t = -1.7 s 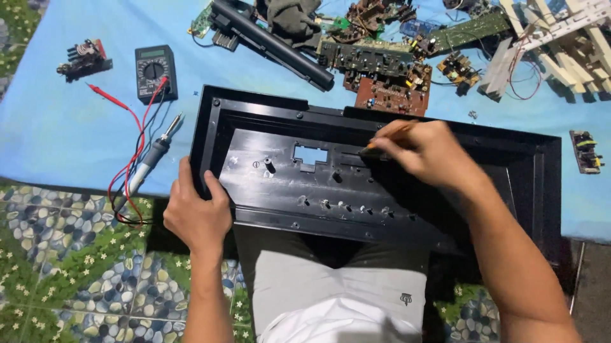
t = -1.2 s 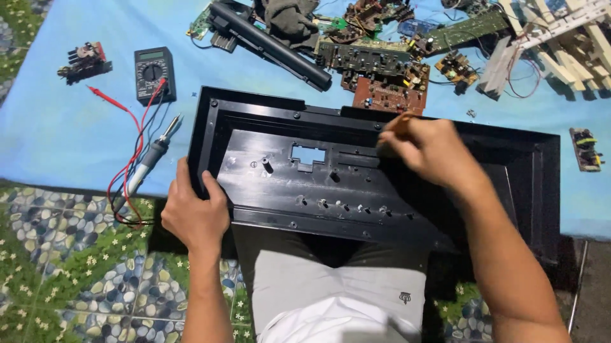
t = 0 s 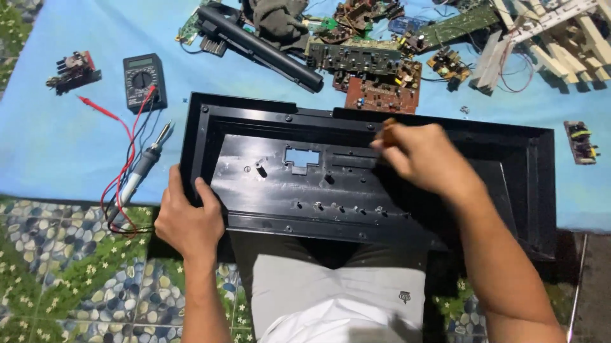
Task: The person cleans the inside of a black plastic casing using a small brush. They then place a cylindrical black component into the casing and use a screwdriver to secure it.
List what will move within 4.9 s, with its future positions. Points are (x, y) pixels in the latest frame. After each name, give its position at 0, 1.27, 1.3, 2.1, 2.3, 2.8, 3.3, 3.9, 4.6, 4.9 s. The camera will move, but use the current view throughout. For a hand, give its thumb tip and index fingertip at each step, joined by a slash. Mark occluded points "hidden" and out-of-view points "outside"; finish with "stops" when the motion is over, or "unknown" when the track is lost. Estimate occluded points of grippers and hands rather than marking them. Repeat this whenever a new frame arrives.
orange-handled paintbrush: (388, 139) (383, 133) (393, 130) (411, 140) (439, 130) (427, 143) (453, 146) (448, 143) (406, 137) (355, 131)
right hand: (372, 153)/(367, 145) (386, 140)/(389, 140) (395, 139)/(398, 137) (399, 145)/(395, 142) (434, 140)/(431, 134) (429, 147)/(421, 146) (438, 152)/(433, 152) (442, 149)/(437, 150) (386, 149)/(388, 153) (334, 143)/(341, 144)

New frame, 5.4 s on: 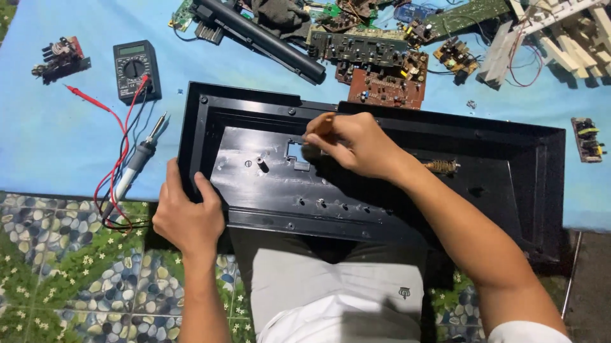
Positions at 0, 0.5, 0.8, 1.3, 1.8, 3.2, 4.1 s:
black plastic casing: (370, 172) (367, 173) (365, 174) (374, 182) (384, 188) (380, 181) (375, 179)
orange-handled paintbrush: (319, 133) (296, 140) (253, 170) (210, 153) (272, 104) (338, 129) (348, 143)
left hand: (197, 173)/(178, 158) (197, 174)/(176, 159) (183, 177)/(171, 158) (173, 188)/(173, 164) (175, 187)/(176, 163) stops
right hand: (306, 136)/(312, 141) (284, 139)/(289, 141) (241, 170)/(242, 171) (190, 173)/(200, 176) (253, 110)/(262, 112) (318, 148)/(324, 150) (342, 146)/(348, 152)

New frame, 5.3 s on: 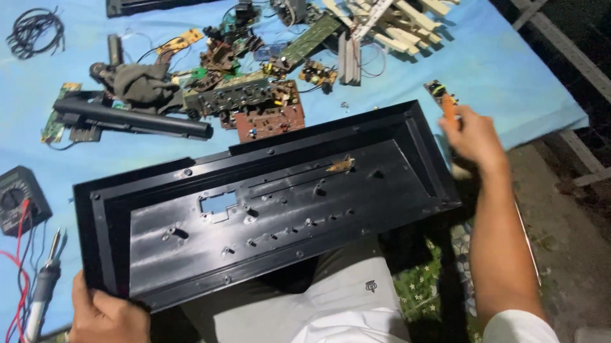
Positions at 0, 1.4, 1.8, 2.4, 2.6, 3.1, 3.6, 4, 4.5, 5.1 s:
black plastic casing: (267, 204) (211, 236) (228, 207) (232, 203) (241, 198) (248, 203) (262, 202) (259, 201) (263, 200) (253, 197)
orange-handled paintbrush: (453, 129) (436, 139) stops
black cylindrical tube component: (134, 118) (134, 118) (134, 118) (134, 118) (134, 118) (134, 118) (134, 118) (134, 118) (124, 120) (117, 122)
thin clear-handled screwdriver: hidden (403, 133) (403, 133) (400, 129) (399, 128) (397, 126) (424, 94) (323, 50) hidden hidden
right hand: (434, 125)/(443, 113) (389, 189)/(388, 173) (404, 158)/(402, 148) (408, 148)/(402, 134) (406, 141)/(405, 142) (416, 140)/(416, 138) (442, 112)/(440, 107) (351, 10)/(337, 26) (171, 136)/(174, 115) (192, 137)/(183, 118)

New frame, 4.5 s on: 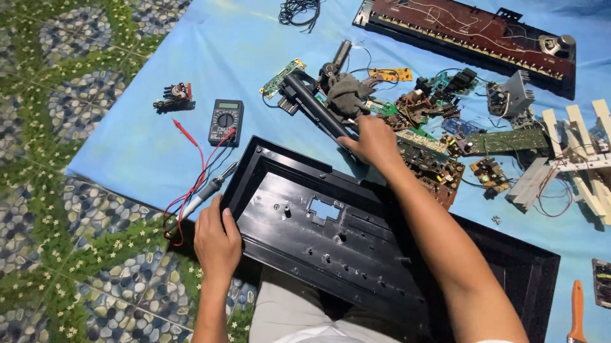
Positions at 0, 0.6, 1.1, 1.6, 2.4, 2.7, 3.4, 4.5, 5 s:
black cylindrical tube component: (323, 114) (340, 136) (360, 221) (366, 223) (364, 226) (364, 226) (365, 227) (365, 227) (373, 232)
left hand: (226, 213)/(219, 199) (238, 208)/(220, 191) (335, 245)/(322, 214) (357, 262)/(340, 230) (361, 257)/(350, 221) (363, 255)/(351, 219) (370, 253)/(363, 215) stops
right hand: (344, 146)/(356, 132) (377, 179)/(382, 162) (398, 248)/(401, 230) (403, 255)/(406, 234) (403, 257)/(403, 235) (403, 257)/(404, 235) (404, 257)/(404, 234) (412, 263)/(410, 237) (431, 272)/(432, 247)

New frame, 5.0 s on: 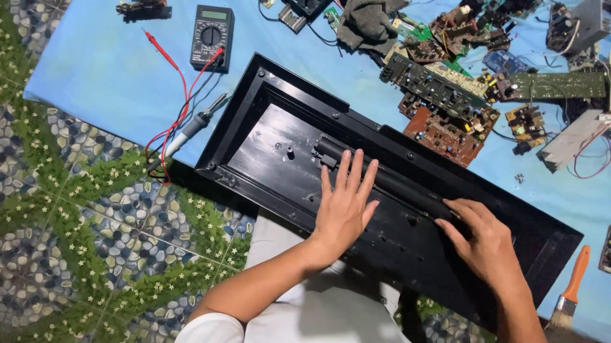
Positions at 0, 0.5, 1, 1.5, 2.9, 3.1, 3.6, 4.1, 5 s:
left hand: (378, 198)/(376, 159) (376, 195)/(381, 161) (357, 181)/(382, 161) (357, 177)/(378, 163) (361, 182)/(395, 169) (367, 184)/(394, 170) (344, 183)/(397, 169) stops
right hand: (441, 225)/(447, 199) (450, 222)/(460, 206) (452, 222)/(462, 206) (450, 222)/(461, 205) (460, 222)/(470, 206) (522, 226)/(535, 210) (535, 179)/(539, 174) (522, 178)/(525, 174) (548, 168)/(546, 159)

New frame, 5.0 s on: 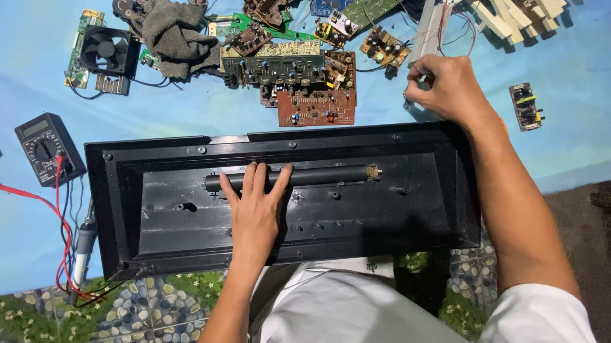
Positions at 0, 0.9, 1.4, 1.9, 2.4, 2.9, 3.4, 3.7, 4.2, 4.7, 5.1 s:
thin clear-handled screwdriver: hidden (378, 156) (377, 154) (379, 149) (376, 151) (377, 151) (377, 152) (373, 153) (363, 157) stops
right hand: (416, 83)/(411, 76) (354, 164)/(345, 160) (346, 163)/(340, 158) (348, 165)/(338, 161) (342, 165)/(337, 160) (348, 164)/(340, 159) (346, 162)/(338, 158) stops

